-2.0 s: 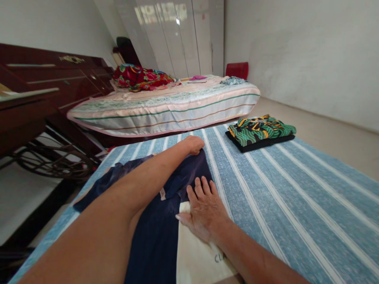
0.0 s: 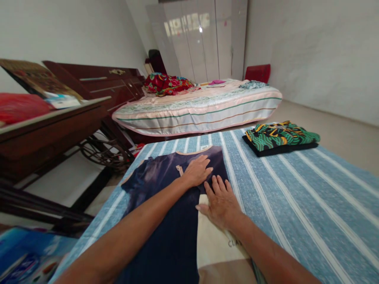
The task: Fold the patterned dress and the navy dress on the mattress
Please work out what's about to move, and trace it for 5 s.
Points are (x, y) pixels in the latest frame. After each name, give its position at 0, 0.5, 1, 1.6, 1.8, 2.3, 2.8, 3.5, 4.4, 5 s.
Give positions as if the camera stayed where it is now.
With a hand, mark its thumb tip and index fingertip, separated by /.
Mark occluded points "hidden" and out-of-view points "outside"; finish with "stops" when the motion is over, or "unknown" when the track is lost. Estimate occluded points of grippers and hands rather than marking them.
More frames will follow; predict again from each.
navy dress with cream and tan panels: (178, 225) (179, 239) (175, 259) (171, 274) (173, 273) (174, 275) outside outside outside outside
left hand: (211, 169)/(210, 161) (201, 177)/(200, 169) outside/(228, 276) outside outside outside outside outside outside outside
right hand: (196, 204)/(206, 182) (197, 208)/(204, 185) (202, 207)/(208, 184) (199, 221)/(207, 197) (200, 220)/(206, 195) (211, 264)/(214, 225) outside/(214, 248) outside/(210, 261) outside outside

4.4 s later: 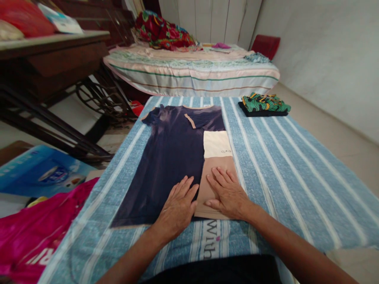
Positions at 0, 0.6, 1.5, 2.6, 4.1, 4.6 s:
left hand: (192, 202)/(197, 187) (190, 196)/(196, 184) (213, 166)/(209, 154) (201, 186)/(204, 175) (196, 193)/(200, 180) (196, 198)/(199, 185)
right hand: (206, 203)/(207, 177) (199, 217)/(200, 182) unknown

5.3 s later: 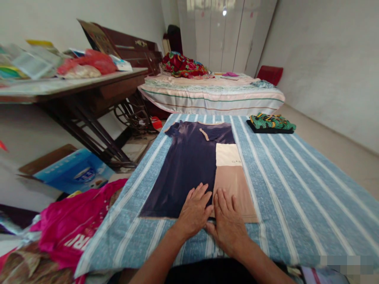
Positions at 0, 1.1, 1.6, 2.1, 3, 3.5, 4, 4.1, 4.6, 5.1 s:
left hand: (208, 208)/(212, 196) (207, 204)/(211, 194) (212, 201)/(215, 194) (210, 207)/(214, 202) (198, 213)/(197, 193) (198, 210)/(198, 194) (198, 207)/(198, 196) (202, 206)/(202, 195) (214, 191)/(208, 183) (227, 181)/(224, 183)
right hand: (204, 221)/(214, 195) (206, 220)/(212, 194) (235, 221)/(235, 204) (238, 227)/(239, 209) (237, 231)/(238, 211) (237, 226)/(239, 209) (237, 222)/(238, 206) (237, 222)/(237, 206) (237, 220)/(236, 205) (232, 214)/(237, 196)

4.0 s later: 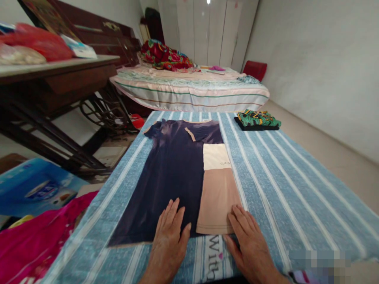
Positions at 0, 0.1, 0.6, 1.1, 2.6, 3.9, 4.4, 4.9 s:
navy dress with cream and tan panels: (186, 171) (186, 171) (186, 170) (189, 168) hidden (193, 167) stops
left hand: (185, 224)/(185, 210) (190, 222)/(189, 208) (203, 203)/(196, 192) (216, 192)/(214, 194) unknown
right hand: (229, 235)/(229, 217) (229, 235)/(228, 217) (229, 232)/(228, 215) (224, 226)/(228, 206) unknown

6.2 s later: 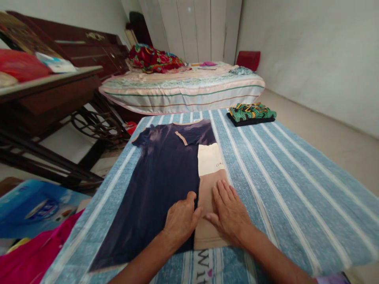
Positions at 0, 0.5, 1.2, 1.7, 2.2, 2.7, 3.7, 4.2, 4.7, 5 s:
navy dress with cream and tan panels: (179, 178) (177, 177) (177, 167) (178, 166) (179, 163) (181, 163) (184, 162) (182, 170) (181, 172) (181, 179)
left hand: (198, 208)/(195, 200) (198, 174)/(199, 174) (197, 147)/(198, 144) (196, 147)/(197, 146) (189, 128)/(189, 128) (200, 122)/(199, 120) (207, 122)/(207, 124) (214, 132)/(212, 128) (219, 162)/(217, 150) (222, 209)/(216, 185)
right hand: (207, 214)/(213, 189) (202, 195)/(210, 175) (196, 170)/(204, 155) (193, 160)/(202, 147) (192, 158)/(198, 147) (192, 159)/(198, 147) (193, 156)/(199, 147) (194, 156)/(200, 146) unknown

